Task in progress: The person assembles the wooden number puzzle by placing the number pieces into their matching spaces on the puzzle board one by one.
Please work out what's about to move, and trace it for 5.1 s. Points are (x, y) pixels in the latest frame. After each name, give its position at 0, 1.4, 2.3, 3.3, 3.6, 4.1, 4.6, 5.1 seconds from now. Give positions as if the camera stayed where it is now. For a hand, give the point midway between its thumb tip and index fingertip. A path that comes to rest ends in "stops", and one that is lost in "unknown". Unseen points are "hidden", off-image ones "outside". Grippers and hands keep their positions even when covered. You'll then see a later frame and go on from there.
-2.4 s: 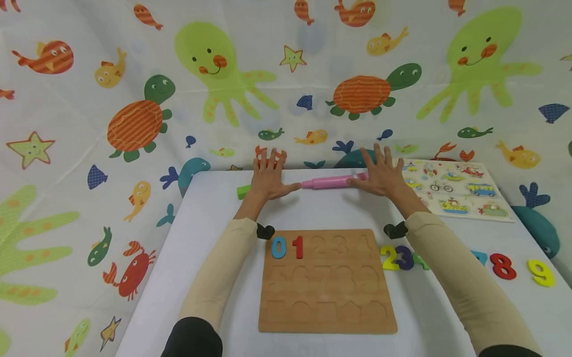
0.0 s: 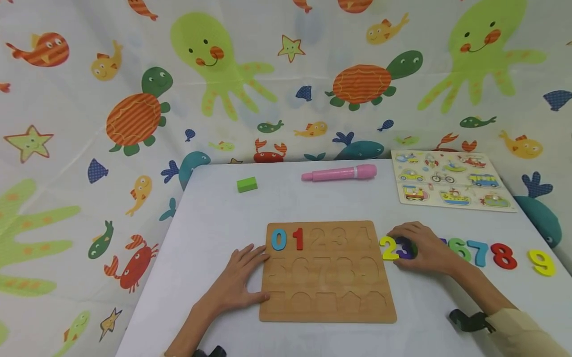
yellow number 2 piece: (390, 248) (326, 234) (318, 237) stops
purple number 3 piece: (405, 250) (405, 250) (405, 250) (405, 250) (405, 250) (405, 250) (404, 247) (380, 233)
right hand: (387, 251) (325, 237) (316, 239) (322, 238) (372, 235) (404, 251) (400, 249) (379, 236)

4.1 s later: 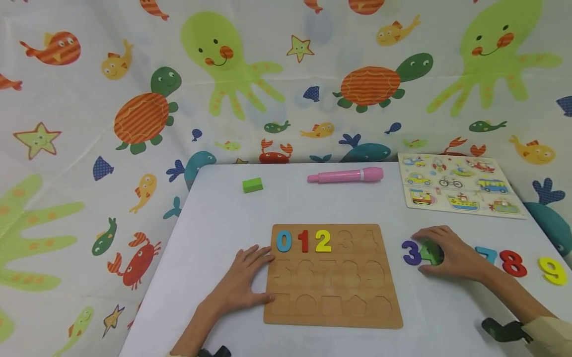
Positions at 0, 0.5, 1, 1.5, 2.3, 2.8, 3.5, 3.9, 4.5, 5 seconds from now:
purple number 3 piece: (412, 253) (411, 251) (387, 236) (357, 237) (347, 241) stops
right hand: (411, 255) (407, 253) (385, 240) (356, 240) (345, 243) (343, 243) (342, 243) (377, 233) (429, 254) (427, 256)

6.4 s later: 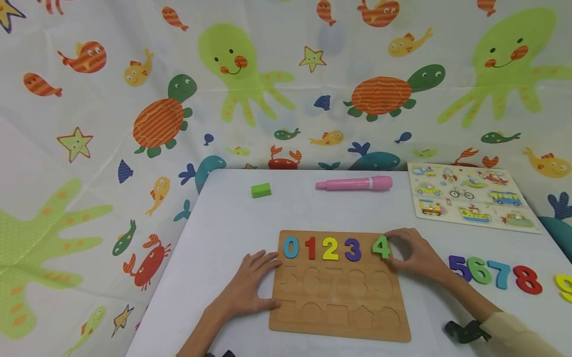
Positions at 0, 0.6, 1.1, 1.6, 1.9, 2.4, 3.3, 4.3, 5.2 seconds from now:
purple number 5 piece: (460, 268) (460, 268) (460, 268) (460, 268) (460, 268) (460, 268) (462, 268) (397, 241) (304, 259)
right hand: (382, 249) (378, 251) (377, 251) (385, 249) (421, 248) (462, 270) (460, 270) (397, 243) (305, 260)

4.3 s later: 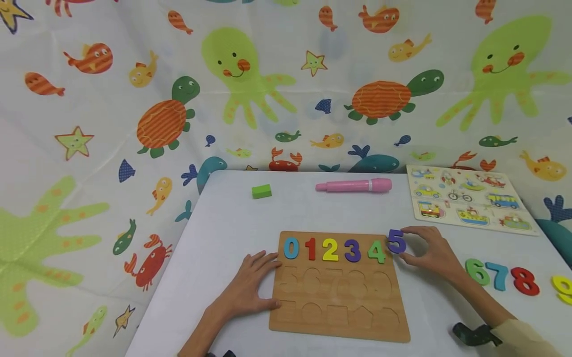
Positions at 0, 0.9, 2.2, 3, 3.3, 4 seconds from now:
purple number 5 piece: (397, 241) (306, 257) (289, 278) stops
right hand: (397, 244) (305, 260) (287, 279) stops

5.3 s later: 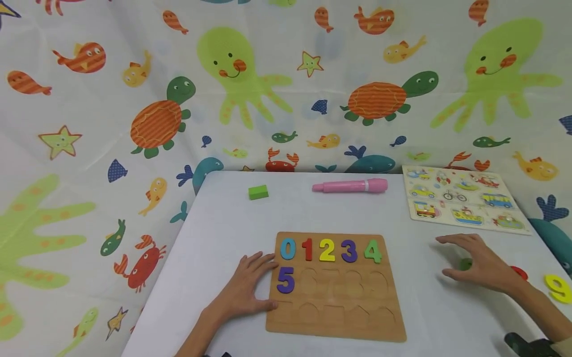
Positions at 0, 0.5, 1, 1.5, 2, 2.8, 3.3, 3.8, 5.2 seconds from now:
green number 6 piece: (466, 265) (466, 265) (474, 272) (467, 263) (439, 251) (377, 245) (340, 255) (319, 270) (309, 281)
right hand: (432, 257) (473, 274) (470, 275) (465, 266) (436, 254) (375, 247) (339, 258) (317, 273) (306, 284)

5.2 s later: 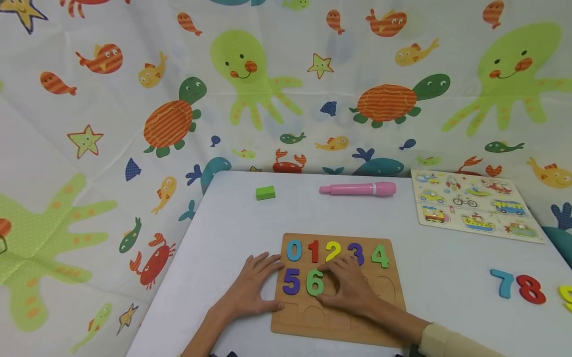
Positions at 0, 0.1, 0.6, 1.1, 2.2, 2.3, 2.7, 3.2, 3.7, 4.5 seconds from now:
blue number 7 piece: (504, 283) (504, 283) (504, 283) (504, 283) (504, 283) (504, 283) (503, 282) (494, 271) (455, 254) (370, 258)
right hand: (312, 285) (312, 286) (312, 287) (326, 278) (501, 282) (504, 284) (507, 287) (498, 274) (455, 256) (370, 260)

